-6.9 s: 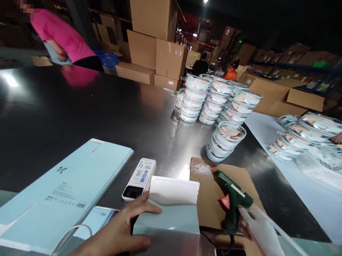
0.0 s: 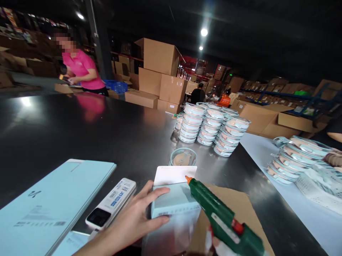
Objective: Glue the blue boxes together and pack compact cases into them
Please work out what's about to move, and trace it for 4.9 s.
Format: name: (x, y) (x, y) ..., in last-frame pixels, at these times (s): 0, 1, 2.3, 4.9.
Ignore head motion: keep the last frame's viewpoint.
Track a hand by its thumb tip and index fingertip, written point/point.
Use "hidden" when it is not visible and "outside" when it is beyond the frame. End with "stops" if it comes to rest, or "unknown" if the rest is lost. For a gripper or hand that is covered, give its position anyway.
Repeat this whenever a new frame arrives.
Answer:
green hot glue gun: (222, 217) (218, 209) (218, 209) (229, 228)
light blue carton: (174, 203) (169, 216) (147, 155) (147, 155)
light blue carton: (51, 203) (51, 203) (38, 209) (160, 243)
left hand: (160, 218)/(165, 190) (154, 228)/(162, 218) (38, 170)/(13, 187) outside/(151, 226)
right hand: (225, 228)/(210, 229) (189, 236)/(184, 222) (153, 180)/(151, 170) (215, 241)/(210, 226)

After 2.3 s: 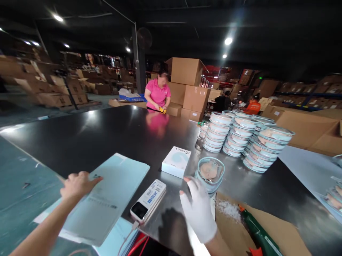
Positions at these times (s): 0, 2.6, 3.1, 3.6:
green hot glue gun: (259, 233) outside outside (271, 252)
light blue carton: (104, 196) (192, 255) (191, 253) outside
left hand: (106, 166)/(93, 176) outside/(183, 235) outside/(186, 237) outside/(180, 232)
right hand: (185, 188)/(183, 178) outside/(249, 255) unknown

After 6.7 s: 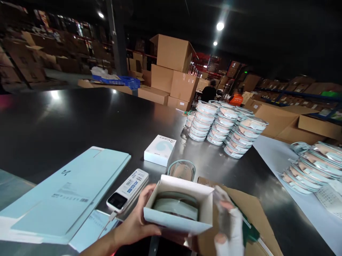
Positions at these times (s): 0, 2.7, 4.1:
light blue carton: hidden (180, 214) (211, 159)
right hand: (220, 230)/(217, 202) (219, 234)/(230, 207) (213, 179)/(219, 174)

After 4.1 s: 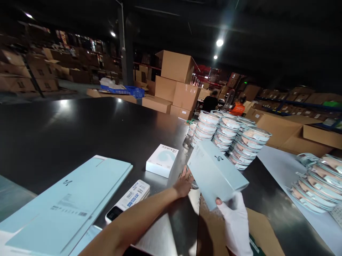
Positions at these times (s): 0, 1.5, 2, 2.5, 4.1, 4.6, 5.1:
green hot glue gun: (255, 247) (255, 247) (255, 247) (255, 247) hidden outside (241, 240)
light blue carton: (215, 173) (164, 153) stops
light blue carton: (69, 203) (70, 184) (189, 233) (188, 215) (170, 250) (170, 255) outside
right hand: (217, 195)/(223, 189) (177, 189)/(179, 181) outside (227, 232)/(254, 202) unknown

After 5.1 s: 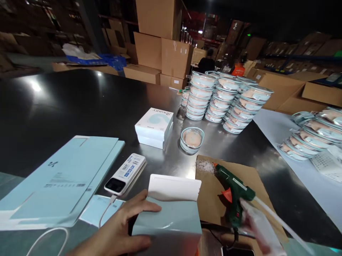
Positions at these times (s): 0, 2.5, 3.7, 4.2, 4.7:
green hot glue gun: (234, 188) (246, 204) (236, 186) (230, 182) (223, 177)
light blue carton: (168, 217) (179, 184) (174, 182) (179, 170) (187, 171)
pair of round clear compact cases: (192, 140) (210, 162) hidden hidden hidden
left hand: (142, 241)/(154, 209) (162, 202)/(168, 160) (158, 193)/(166, 171) (175, 179)/(176, 159) (178, 182)/(178, 162)
right hand: (239, 194)/(232, 198) (230, 131)/(229, 141) (246, 204)/(232, 208) unknown

